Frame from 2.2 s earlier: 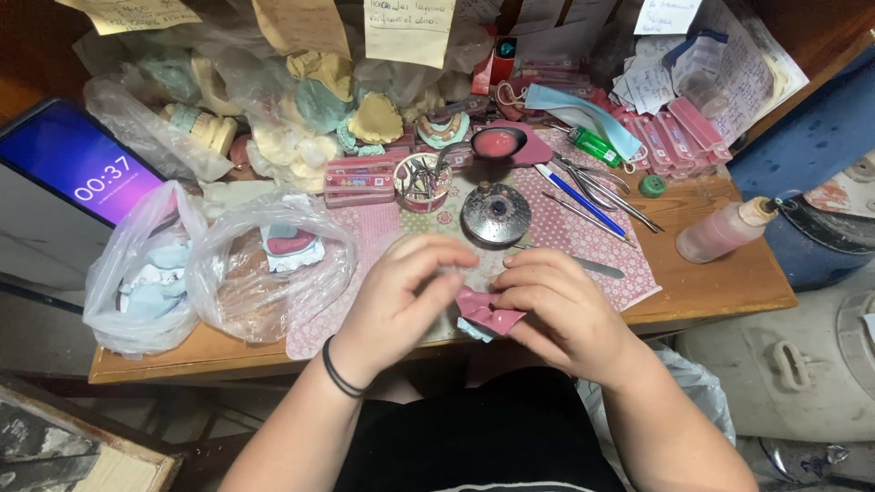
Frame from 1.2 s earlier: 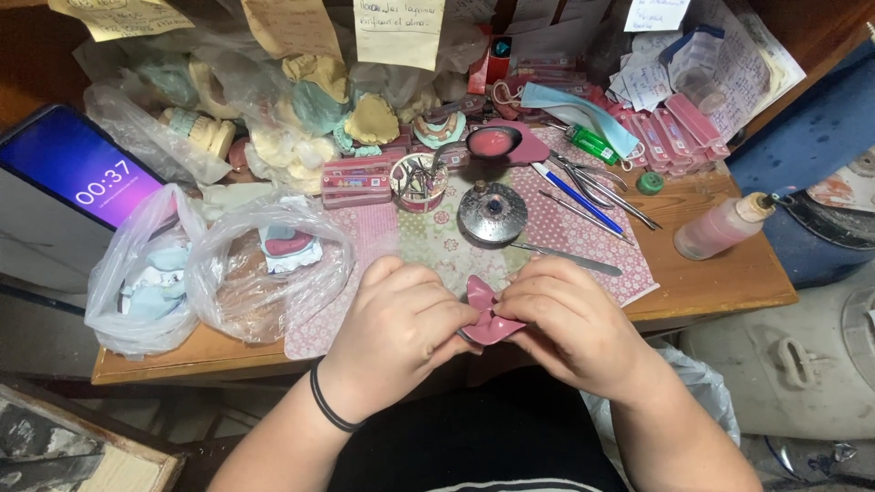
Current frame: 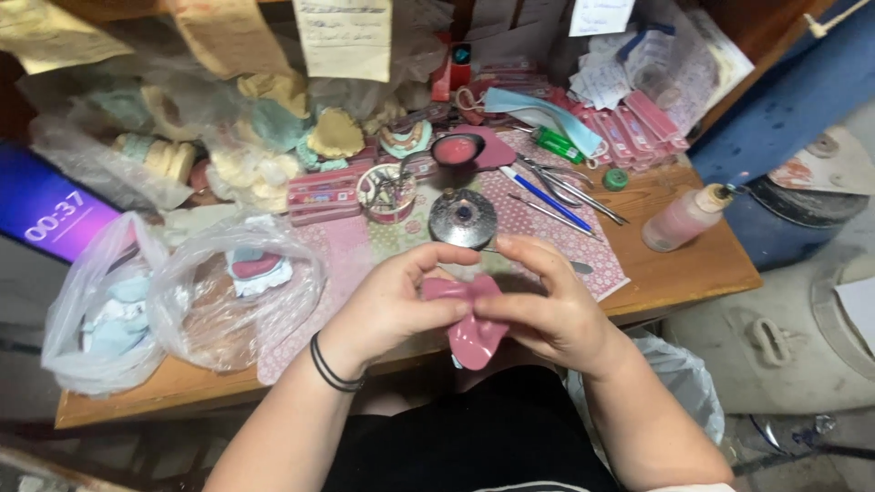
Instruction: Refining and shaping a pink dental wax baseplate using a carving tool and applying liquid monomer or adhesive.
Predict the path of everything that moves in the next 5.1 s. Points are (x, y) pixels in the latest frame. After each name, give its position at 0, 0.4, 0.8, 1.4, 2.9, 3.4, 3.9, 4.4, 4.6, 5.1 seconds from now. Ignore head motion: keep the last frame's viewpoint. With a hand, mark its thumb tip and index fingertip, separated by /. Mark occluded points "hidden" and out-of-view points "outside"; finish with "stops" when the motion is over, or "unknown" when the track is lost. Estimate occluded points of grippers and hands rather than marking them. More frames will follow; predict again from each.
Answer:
pink wax baseplate on blue dental cast: (472, 320) (437, 271) (425, 248) (420, 246) (454, 278) (458, 283) (463, 295) (461, 292) (456, 281) (446, 267)
plastic torch bottle of pink liquid: (685, 219) (684, 220) (538, 294) (473, 321) (683, 221) stops
left hand: (471, 310)/(478, 251) (428, 260)/(422, 219) (412, 242)/(403, 206) (406, 239)/(395, 206) (442, 267)/(439, 230) (452, 284)/(453, 252) (455, 293)/(462, 263) (459, 287)/(460, 254) (446, 276)/(447, 246) (438, 267)/(438, 238)
right hand: (497, 331)/(474, 303) (655, 227)/(705, 206) (521, 323)/(548, 266) (465, 350)/(479, 293) (582, 258)/(609, 237) (458, 303)/(465, 282) (463, 327)/(475, 301) (466, 319)/(472, 300) (485, 299)/(496, 259) (451, 301)/(447, 289)

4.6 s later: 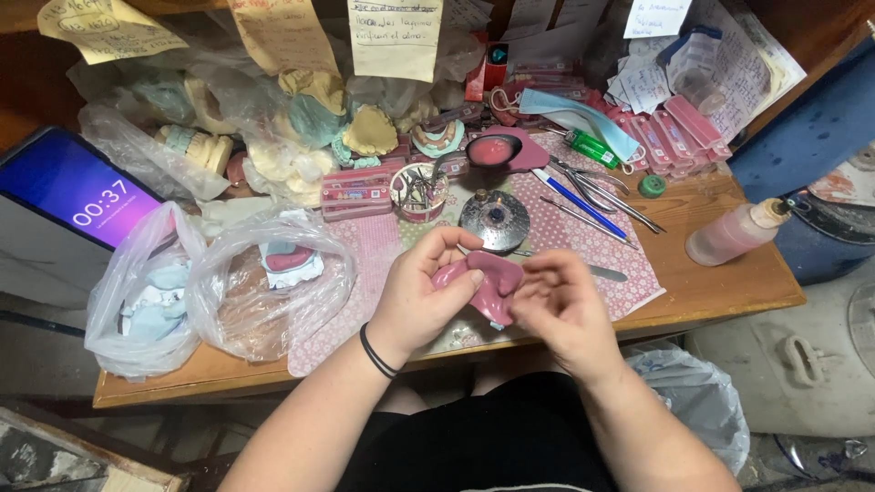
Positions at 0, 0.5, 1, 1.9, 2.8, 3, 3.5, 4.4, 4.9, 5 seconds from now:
pink wax baseplate on blue dental cast: (488, 283) (480, 268) (478, 263) (493, 309) (508, 287) (513, 286) (521, 295) (517, 309) (518, 294) (516, 295)
left hand: (479, 278)/(481, 248) (471, 268)/(473, 239) (467, 272)/(473, 239) (493, 313)/(499, 261) (518, 311)/(506, 289) (519, 306)/(511, 283) (523, 313)/(518, 283) (506, 323)/(506, 315) (490, 368)/(491, 258) (495, 322)/(492, 274)
right hand: (516, 303)/(529, 262) (483, 304)/(481, 291) (492, 298)/(487, 289) (510, 317)/(514, 287) (508, 295)/(519, 290) (511, 296)/(520, 291) (508, 305)/(521, 292) (509, 330)/(519, 309) (514, 314)/(518, 296) (514, 322)/(512, 301)

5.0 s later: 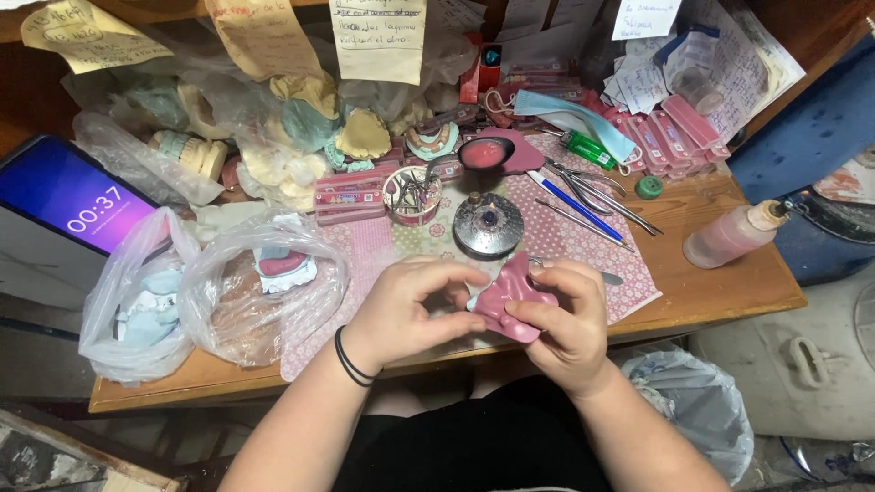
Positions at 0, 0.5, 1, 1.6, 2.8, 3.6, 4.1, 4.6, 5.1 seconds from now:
pink wax baseplate on blue dental cast: (511, 299) (511, 298) (501, 290) (497, 308) (492, 288) (476, 276) (466, 268) (460, 267) (458, 268)
plastic torch bottle of pink liquid: (731, 235) (731, 235) (731, 235) (731, 235) (731, 235) (731, 235) (554, 305) (500, 316) (516, 305)
left hand: (490, 327)/(487, 278) (486, 309)/(488, 300) (468, 286)/(477, 276) (478, 294)/(484, 275) (494, 323)/(481, 245) (461, 280)/(462, 245) (452, 273)/(452, 238) stops
right hand: (509, 326)/(508, 305) (498, 323)/(499, 305) (544, 316)/(566, 236) (520, 298)/(528, 271) (523, 279)/(535, 259) (720, 242)/(809, 228) (542, 332)/(570, 275) (498, 344)/(513, 286) (514, 325)/(528, 276)

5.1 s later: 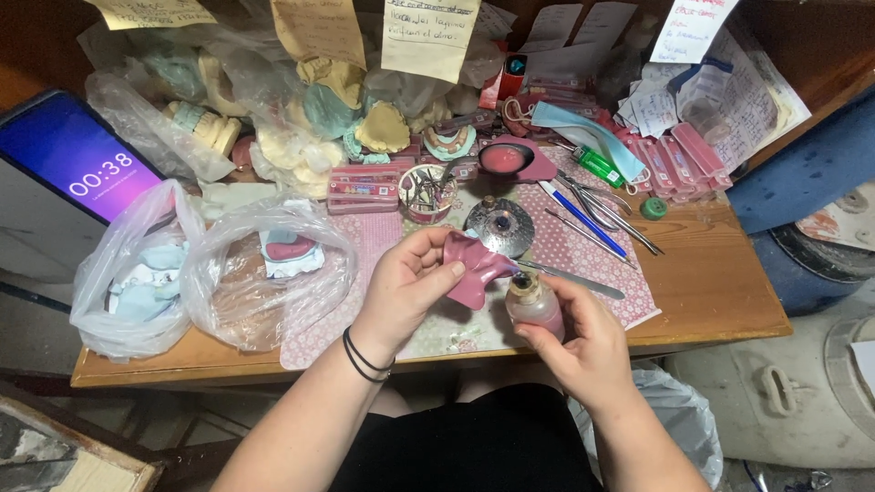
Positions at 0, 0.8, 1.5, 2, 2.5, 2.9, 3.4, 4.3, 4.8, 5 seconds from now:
plastic torch bottle of pink liquid: (533, 309) (740, 269) (738, 262) stops
metal wax carving knife: (574, 279) (574, 279) (581, 270) (598, 257) (613, 266) (549, 298) (537, 293) (544, 299) (551, 302) (568, 303)
left hand: (463, 268)/(464, 239) (464, 260)/(462, 239) (479, 304)/(466, 228) (473, 303)/(465, 239) (473, 299)/(466, 235) (474, 300)/(468, 230) (476, 296)/(471, 230) (477, 302)/(474, 236) (476, 301)/(475, 228) (478, 302)/(482, 233)
right hand: (522, 329)/(540, 282) (722, 272)/(777, 263) (592, 286)/(583, 271) (597, 282)/(595, 262) (575, 293)/(563, 265) (487, 307)/(499, 302) (483, 294)/(496, 305) (488, 299)/(502, 308) (505, 308)/(517, 312) (512, 308)/(522, 313)

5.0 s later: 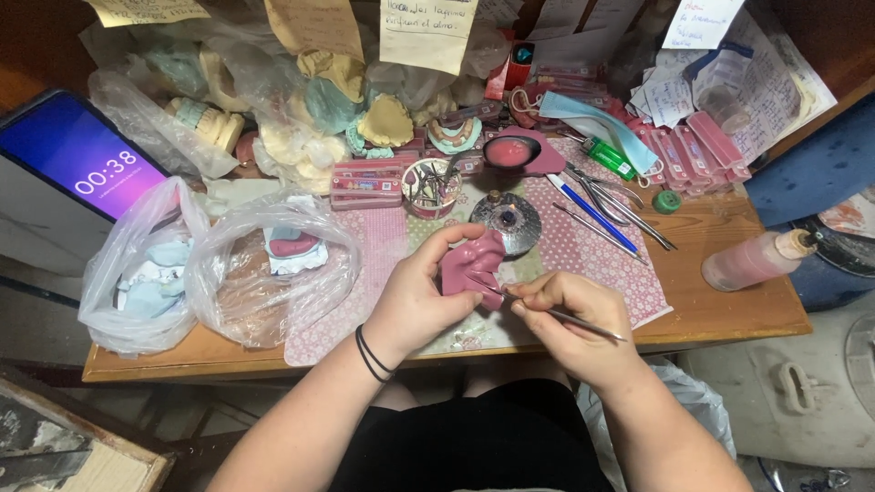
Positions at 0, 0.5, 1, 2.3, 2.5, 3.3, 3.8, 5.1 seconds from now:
pink wax baseplate on blue dental cast: (473, 269) (481, 275) (467, 262) (480, 262) (480, 249) (481, 243) (479, 241) (483, 262)
plastic torch bottle of pink liquid: (753, 260) (753, 260) (753, 260) (548, 302) (520, 300) (509, 289) (508, 290) (739, 253)
metal wax carving knife: (558, 313) (569, 314) (660, 332) (588, 324) (563, 320) (552, 314) (552, 315) (798, 373)
left hand: (480, 299)/(484, 228) (483, 300)/(491, 234) (478, 290)/(466, 204) (457, 252)/(457, 241) (460, 257)/(452, 238) (460, 261)/(449, 243) (460, 260)/(447, 241) (459, 258)/(461, 237)
right hand: (515, 306)/(526, 311) (529, 311)/(542, 311) (598, 317)/(623, 321) (528, 332)/(575, 313) (504, 335)/(553, 317) (492, 323)/(543, 313) (492, 322)/(541, 315) (836, 352)/(844, 294)

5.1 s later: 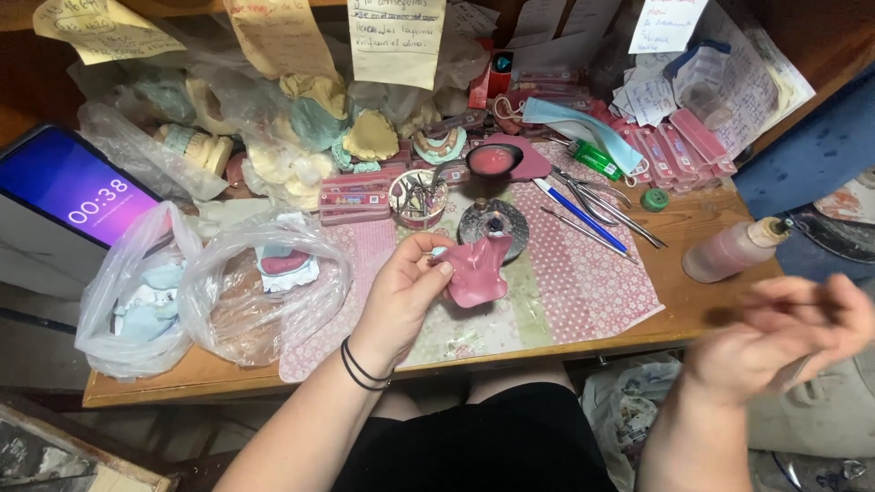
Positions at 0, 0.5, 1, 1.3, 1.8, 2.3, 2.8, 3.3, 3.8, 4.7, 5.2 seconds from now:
pink wax baseplate on blue dental cast: (474, 269) (474, 264) (474, 267) (474, 266) (470, 266) (468, 267) (470, 269) (468, 269) (470, 273) (472, 282) (475, 293)
metal wax carving knife: (793, 366) (521, 307) (519, 312) (516, 311) (517, 311) (518, 313) (525, 315) (527, 313) (533, 309) (539, 296) (574, 294)
right hand: (828, 344)/(835, 284) (484, 293)/(488, 282) (475, 285)/(493, 295) (471, 285)/(489, 295) (472, 288)/(487, 297) (477, 289)/(490, 300) (487, 296)/(499, 305) (492, 298)/(504, 306) (495, 300)/(509, 306) (508, 304)/(522, 303) (522, 310)/(529, 306)

